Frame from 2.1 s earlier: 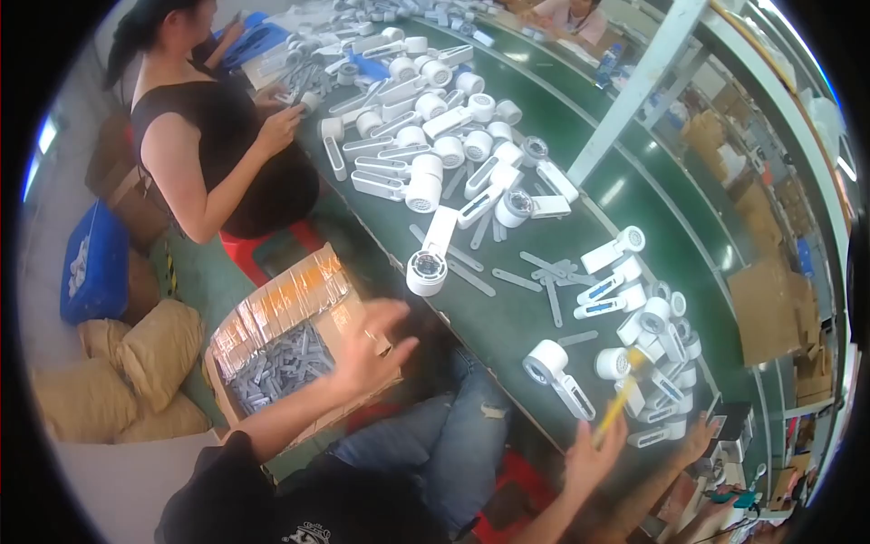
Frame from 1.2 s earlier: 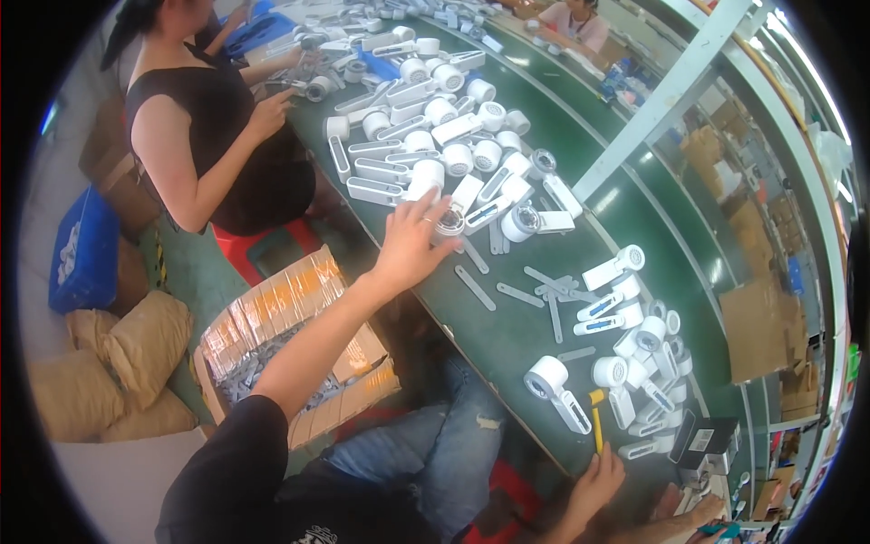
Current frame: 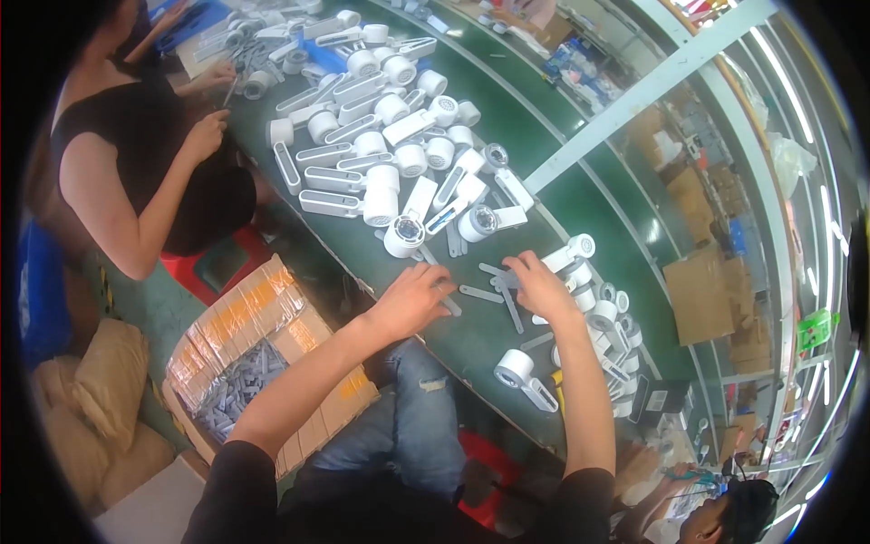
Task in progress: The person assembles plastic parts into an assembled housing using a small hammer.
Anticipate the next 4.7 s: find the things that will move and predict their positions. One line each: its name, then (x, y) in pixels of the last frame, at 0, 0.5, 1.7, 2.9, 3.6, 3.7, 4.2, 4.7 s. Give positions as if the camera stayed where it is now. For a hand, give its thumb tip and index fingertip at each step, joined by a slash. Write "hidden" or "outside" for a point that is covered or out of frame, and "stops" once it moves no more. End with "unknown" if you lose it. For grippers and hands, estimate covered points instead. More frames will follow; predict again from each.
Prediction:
small bunch of grey strips: (503, 283) (504, 275) (521, 305) (482, 222) (195, 76) (262, 78) hidden hidden
left hand: (444, 312)/(455, 284) (470, 297)/(477, 277) (526, 296)/(527, 282) (504, 232)/(489, 238) (309, 84)/(313, 97) (292, 75)/(292, 87) (321, 67)/(312, 71) (236, 414)/(217, 416)
right hand: (527, 289)/(511, 263) (522, 266)/(517, 248) (532, 345)/(531, 333) (474, 262)/(467, 240) (434, 296)/(445, 267) (427, 308)/(441, 279) (442, 303)/(453, 275) (267, 384)/(265, 361)

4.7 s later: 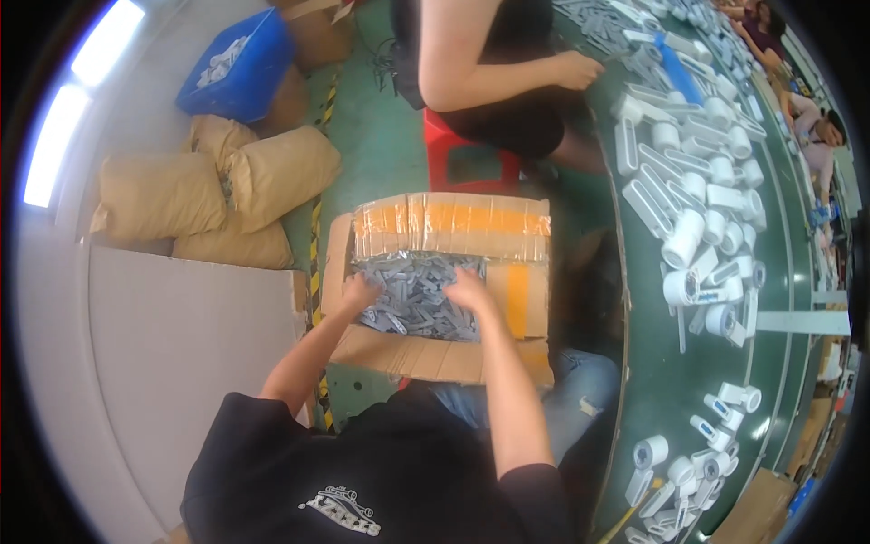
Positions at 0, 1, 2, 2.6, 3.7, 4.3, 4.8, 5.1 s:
large handful of grey strips: hidden (403, 289) (420, 280) (409, 275) (389, 262) (412, 232) (776, 371) (755, 366)
left hand: (381, 289)/(359, 276) (385, 283)/(366, 266) (413, 308)/(428, 312) (396, 274)/(414, 282) (375, 267)/(390, 259) (397, 249)/(395, 231) (723, 337)/(720, 323) (736, 324)/(725, 321)
right hand: (439, 292)/(450, 272) (414, 281)/(439, 276) (404, 281)/(427, 286) (399, 287)/(403, 281) (384, 273)/(404, 262) (414, 270)/(441, 253) (747, 348)/(743, 333) (743, 346)/(730, 332)

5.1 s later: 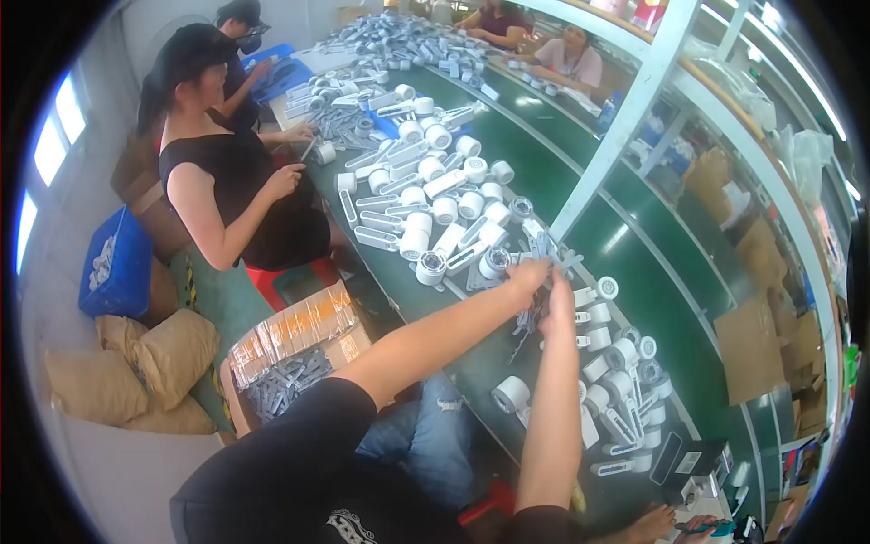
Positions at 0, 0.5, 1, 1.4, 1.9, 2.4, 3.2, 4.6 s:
yellow-handled mallet: (579, 492) (579, 492) (563, 453) (578, 463) (545, 420) (554, 448) (556, 417) (542, 472)
large handful of grey strips: (542, 265) (527, 290) stops
grey plastic cover strip: hidden hidden hidden hidden (496, 316) (513, 428) (519, 413) (520, 419)
left hand: (545, 257)/(540, 263) (564, 231)/(548, 230) (544, 279)/(547, 251) (510, 414)/(528, 397) (494, 334)/(485, 312) (501, 428)/(513, 420) (503, 407)/(513, 400) (505, 414)/(517, 411)
right hand: (557, 265)/(542, 266) (584, 274)/(579, 278) (562, 478)/(579, 466) (577, 485)/(580, 481) (521, 431)/(536, 423) (517, 435)/(523, 427) (529, 421)/(530, 418) (509, 491)/(532, 473)

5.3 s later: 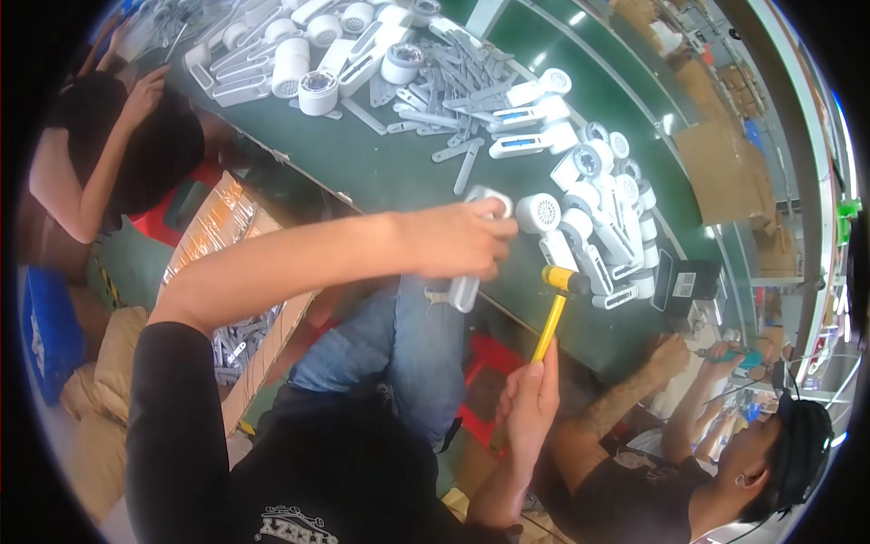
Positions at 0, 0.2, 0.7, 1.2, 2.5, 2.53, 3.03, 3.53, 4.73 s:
yellow-handled mallet: (551, 326) (543, 322) (529, 274) (521, 275) (588, 280) (587, 277) (579, 275) (547, 255) (588, 286)
white plastic fan housing: (474, 248) (484, 218) (471, 206) (468, 207) (389, 139) (366, 107) outside hidden hidden
grey plastic cover strip: (464, 291) (461, 231) (445, 212) (437, 214) (357, 154) (334, 126) hidden hidden hidden
white plastic fan housing: (548, 231) (548, 231) (548, 231) (548, 231) (548, 231) (548, 231) (548, 231) (475, 245) (478, 242)
left hand: (468, 268)/(478, 270) (446, 247)/(467, 238) (429, 234)/(445, 213) (430, 233)/(432, 174) (331, 179)/(334, 156) (310, 160)/(310, 137) outside (474, 261)/(484, 234) (482, 255)/(499, 217)
right hand: (532, 360)/(545, 332) (526, 358)/(538, 328) (496, 325)/(518, 287) (482, 320)/(504, 281) (555, 286)/(579, 276) (555, 284)/(582, 274) (544, 283)/(567, 273) (523, 271)/(521, 264) (550, 283)/(536, 282)

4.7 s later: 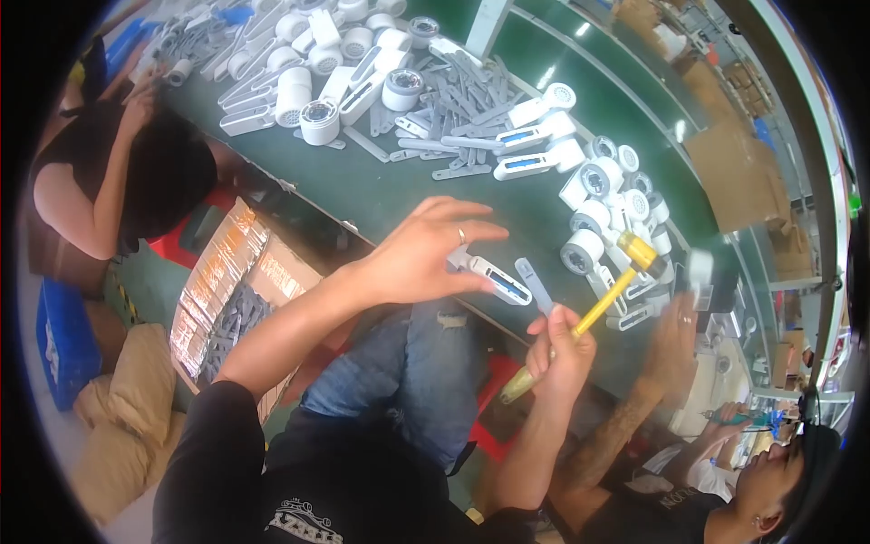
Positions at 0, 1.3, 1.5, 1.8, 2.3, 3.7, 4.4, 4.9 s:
yellow-handled mallet: (598, 309) (571, 316) (547, 343) (548, 353) (523, 310) (451, 275) (578, 308) (593, 307)
white plastic fan housing: (481, 269) (484, 269) (488, 272) (487, 271) (461, 239) (445, 215) (357, 20) hidden
grey plastic cover strip: (536, 287) (510, 287) (513, 288) (513, 290) (434, 270) (413, 231) hidden hidden
white plastic fan housing: hidden (523, 217) (523, 217) (523, 217) (523, 217) (523, 217) (523, 217) (584, 271)
left hand: (487, 282)/(503, 243) (476, 290)/(501, 284) (483, 288)/(505, 279) (488, 287)/(500, 282) (439, 261)/(456, 264) (412, 248)/(415, 208) (383, 39)/(389, 19) (520, 247)/(551, 230)
right hand: (558, 307)/(545, 306) (560, 346)/(570, 317) (534, 380)/(549, 350) (532, 394)/(548, 359) (516, 346)/(524, 312) (456, 313)/(469, 271) (546, 308)/(569, 285) (559, 303)/(579, 283)

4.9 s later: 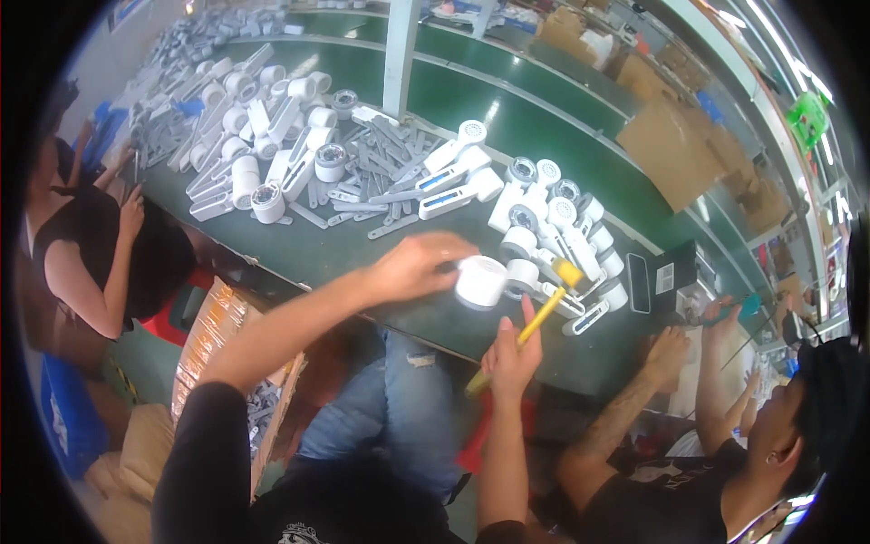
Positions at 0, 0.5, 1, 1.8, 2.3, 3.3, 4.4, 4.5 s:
yellow-handled mallet: (541, 316) (488, 300) (531, 307) (532, 309) (489, 313) (495, 294) (520, 366) (520, 366)
white plastic fan housing: (498, 280) (423, 298) (422, 299) (422, 299) (422, 299) (439, 305) stops
grey plastic cover strip: hidden hidden hidden (344, 215) (439, 321) (459, 313) stops
left hand: (453, 276)/(476, 254) (383, 302)/(380, 250) (354, 225)/(353, 225) (338, 223)/(333, 213) (422, 314)/(426, 305) (436, 313)/(437, 301) (440, 312)/(453, 307) (439, 312)/(453, 307)
right hand: (505, 320)/(524, 297) (465, 330)/(476, 312) (495, 322)/(497, 306) (500, 320)/(499, 305) (452, 334)/(453, 315) (472, 311)/(473, 309) (499, 392)/(508, 362) (498, 391)/(508, 363)

